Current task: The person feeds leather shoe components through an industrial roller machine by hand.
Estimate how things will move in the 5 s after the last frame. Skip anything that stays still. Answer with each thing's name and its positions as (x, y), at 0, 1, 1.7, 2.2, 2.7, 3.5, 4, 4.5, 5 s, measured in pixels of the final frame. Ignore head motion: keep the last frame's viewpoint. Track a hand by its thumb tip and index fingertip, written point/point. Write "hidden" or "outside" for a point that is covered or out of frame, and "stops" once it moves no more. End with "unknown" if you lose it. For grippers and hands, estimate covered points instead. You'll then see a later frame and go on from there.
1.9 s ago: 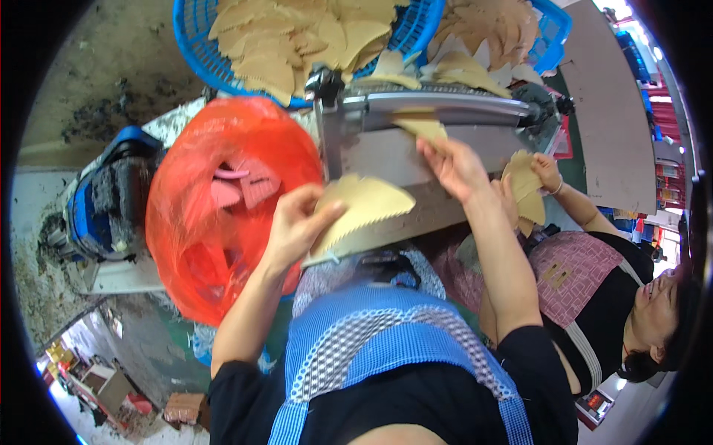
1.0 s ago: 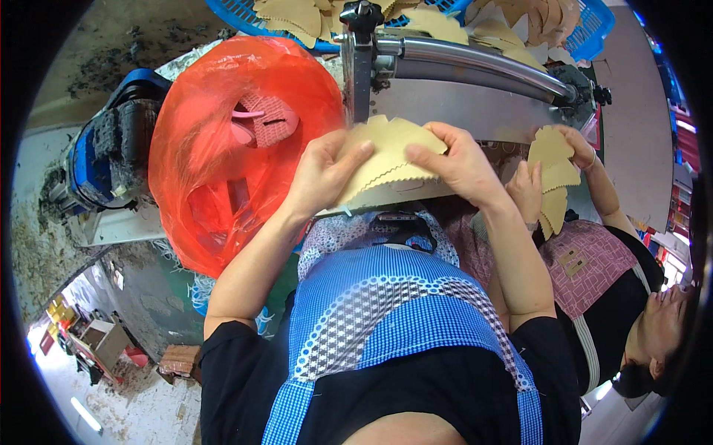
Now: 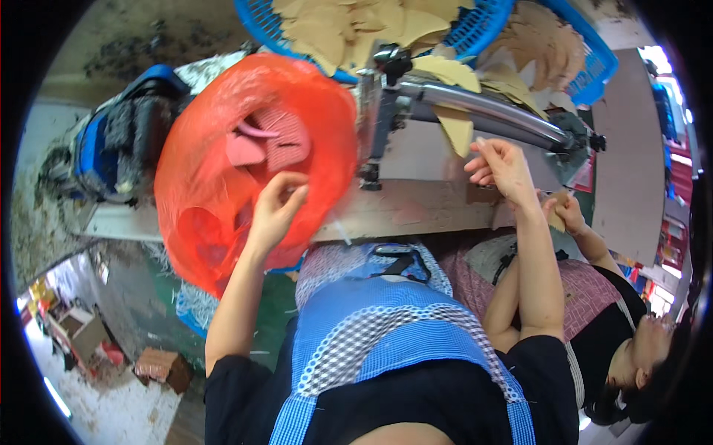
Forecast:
thick stack of tan and white leather pieces: hidden hidden hidden hidden (221, 162) (231, 235) (346, 227) (365, 264) (366, 272)
bunch of tan leather pieces: hidden (435, 62) (422, 71) outside outside hidden hidden hidden hidden
thin white string: hidden hidden hidden hidden hidden hidden (356, 222) (374, 260) (383, 260)
left hand: (304, 190)/(305, 184) (314, 221)/(313, 220) (312, 233)/(312, 231) (299, 253)/(300, 253) (180, 127)/(175, 114) (227, 228)/(224, 193) (355, 246)/(333, 200) (360, 276)/(383, 245) (355, 281)/(381, 250)
right hand: (490, 135)/(481, 145) (477, 50)/(474, 46) (428, 69)/(450, 56) outside outside (259, 222)/(226, 194) (368, 236)/(377, 232) (377, 269)/(382, 263) (393, 266)/(388, 275)

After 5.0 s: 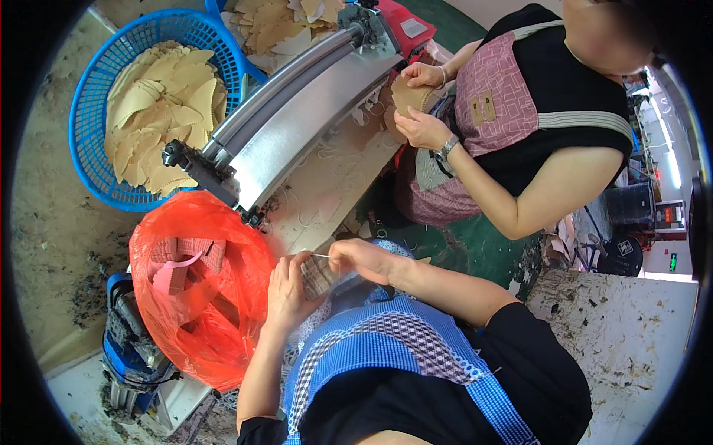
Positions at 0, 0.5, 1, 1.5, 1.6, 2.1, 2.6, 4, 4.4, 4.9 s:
thick stack of tan and white leather pieces: (316, 276) (283, 266) (282, 263) (307, 243) (307, 241) (294, 237) (295, 233) (245, 277) (243, 271) (260, 247)
thin white string: (321, 256) (352, 238) (391, 216) hidden hidden hidden hidden hidden hidden hidden
left hand: (320, 290)/(303, 252) (270, 282)/(267, 254) (265, 265)/(275, 257) (307, 238)/(295, 219) (310, 235)/(290, 213) (292, 251)/(268, 234) (294, 252)/(274, 239) (254, 285)/(244, 284) (247, 290)/(234, 275) (273, 254)/(260, 240)
right hand: (334, 252)/(337, 262) (338, 293)/(350, 292) (380, 220)/(377, 228) (366, 177)/(378, 178) (358, 184)/(369, 185) (323, 230)/(306, 209) (318, 226)/(303, 204) (248, 271)/(248, 259) (256, 245)/(255, 245) (283, 250)/(272, 203)

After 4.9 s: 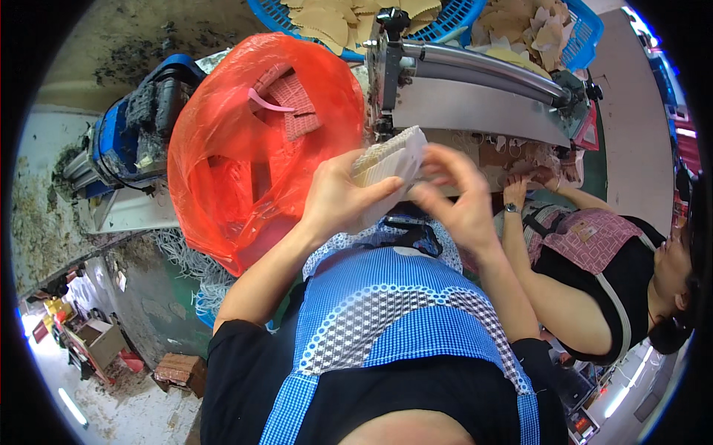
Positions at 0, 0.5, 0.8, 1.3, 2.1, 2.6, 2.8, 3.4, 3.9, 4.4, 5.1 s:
thick stack of tan and white leather pieces: (390, 169) (393, 197) (394, 189) (431, 185) (400, 166) (408, 149) (409, 158) (411, 151) (409, 151) (407, 154) (396, 157)
tan leather piece: hidden hidden hidden hidden hidden (417, 120) (446, 105) (434, 32) hidden hidden hidden
tan leather piece: hidden hidden hidden hidden hidden hidden hidden (470, 87) (444, 37) hidden hidden
left hand: (402, 188)/(391, 163) (416, 214)/(411, 181) (402, 196)/(400, 173) (413, 183)/(411, 171) (379, 150)/(382, 152) (391, 134)/(389, 141) (390, 132)/(388, 143) (391, 131)/(383, 143) (397, 133)/(394, 134) (394, 134)/(385, 143) (387, 137)/(382, 143)
right hand: (412, 194)/(435, 150) (402, 230)/(408, 180) (463, 178)/(460, 165) (456, 178)/(452, 177) (458, 97)/(447, 97) (461, 97)/(451, 104) (473, 117)/(465, 123) (476, 95)/(465, 99) (473, 94)/(460, 99) (454, 117)/(447, 116) (483, 101)/(473, 104)

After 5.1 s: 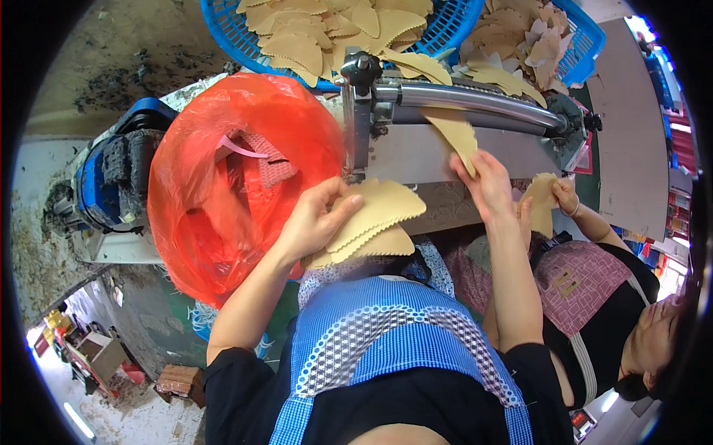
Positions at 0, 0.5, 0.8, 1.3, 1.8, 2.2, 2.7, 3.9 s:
thick stack of tan and white leather pieces: (370, 220) (378, 230) (372, 224) (367, 219) (377, 225) (380, 214) (363, 235) (384, 223)
tan leather piece: (455, 133) (417, 62) hidden hidden hidden hidden hidden hidden
tan leather piece: hidden (398, 172) (456, 121) hidden hidden hidden hidden hidden
tan leather piece: hidden hidden hidden hidden hidden (385, 183) (409, 176) hidden
left hand: (360, 201)/(356, 203) (374, 225)/(370, 200) (371, 220)/(368, 202) (360, 200)/(357, 201) (370, 188)/(378, 198) (387, 210)/(364, 180) (364, 209)/(346, 171) (378, 205)/(370, 181)
right hand: (468, 146)/(457, 149) (445, 178)/(439, 178) (465, 142)/(451, 140) (427, 169)/(421, 167) (409, 192)/(413, 215) (424, 190)/(420, 213) (457, 195)/(443, 209) (440, 173)/(439, 178)

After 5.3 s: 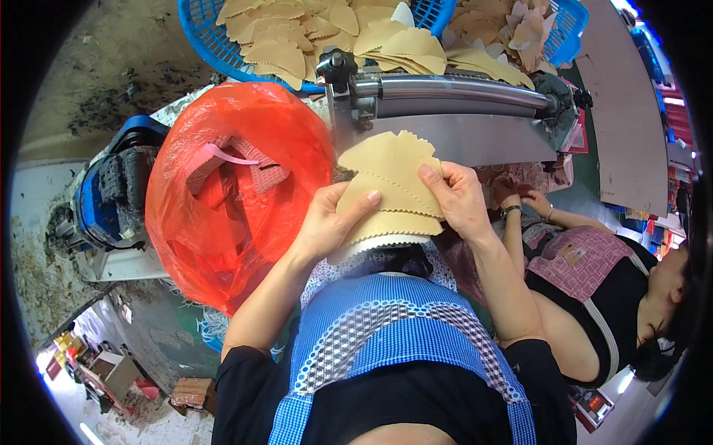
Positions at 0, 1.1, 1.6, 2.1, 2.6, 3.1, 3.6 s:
thick stack of tan and white leather pieces: (384, 214) (346, 228) (336, 220) (339, 232) (325, 255) (321, 244) (324, 277)
white leather piece: (402, 14) (410, 15) (407, 10) (369, 214) stops
left hand: (374, 197)/(381, 197) (328, 230)/(327, 220) (318, 220)/(317, 212) (323, 231)/(322, 223) (309, 257)/(307, 249) (313, 247)/(307, 238) (314, 290)/(308, 282)
right hand: (434, 165)/(424, 176) (418, 24)/(423, 4) (427, 7)/(427, 1) (427, 39)/(415, 29) (415, 9)/(415, 6) (405, 29)/(400, 24) (398, 45)/(384, 36)

